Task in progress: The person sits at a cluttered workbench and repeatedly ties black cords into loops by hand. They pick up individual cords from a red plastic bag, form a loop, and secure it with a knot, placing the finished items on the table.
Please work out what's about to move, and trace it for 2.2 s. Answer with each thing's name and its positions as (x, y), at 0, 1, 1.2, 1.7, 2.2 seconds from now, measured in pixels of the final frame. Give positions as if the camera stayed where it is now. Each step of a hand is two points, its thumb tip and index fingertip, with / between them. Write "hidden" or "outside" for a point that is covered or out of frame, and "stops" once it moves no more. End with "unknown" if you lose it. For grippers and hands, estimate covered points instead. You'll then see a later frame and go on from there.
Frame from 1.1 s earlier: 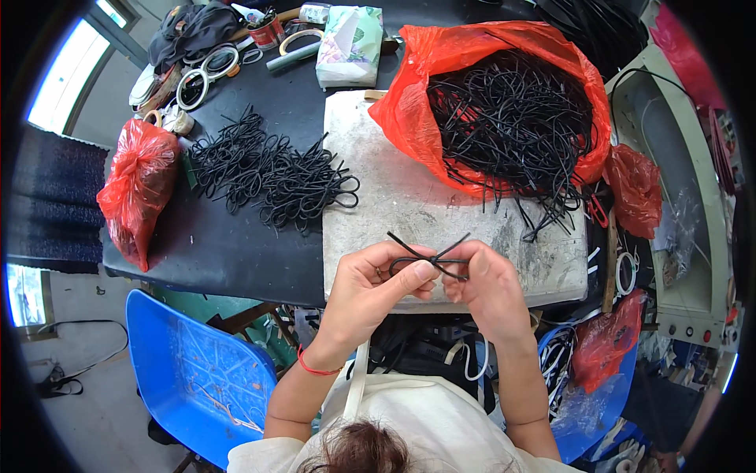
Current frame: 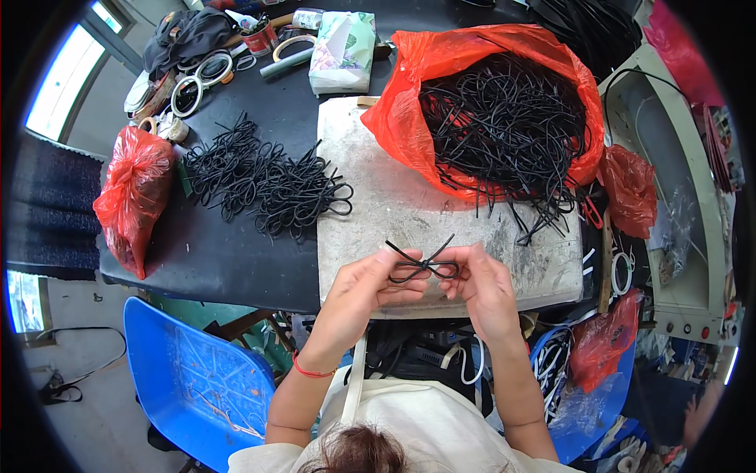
black cord tied in a bow: (424, 265) (440, 288) (438, 280) (440, 265) (444, 268)
left hand: (386, 249)/(419, 256) (430, 297)/(436, 295) (425, 289)/(431, 289) (390, 265)/(394, 251) (431, 278)/(441, 263)
right hand: (473, 248)/(439, 260) (453, 265)/(456, 285) (452, 261)/(452, 276) (471, 270)/(477, 261) (462, 285)/(465, 275)

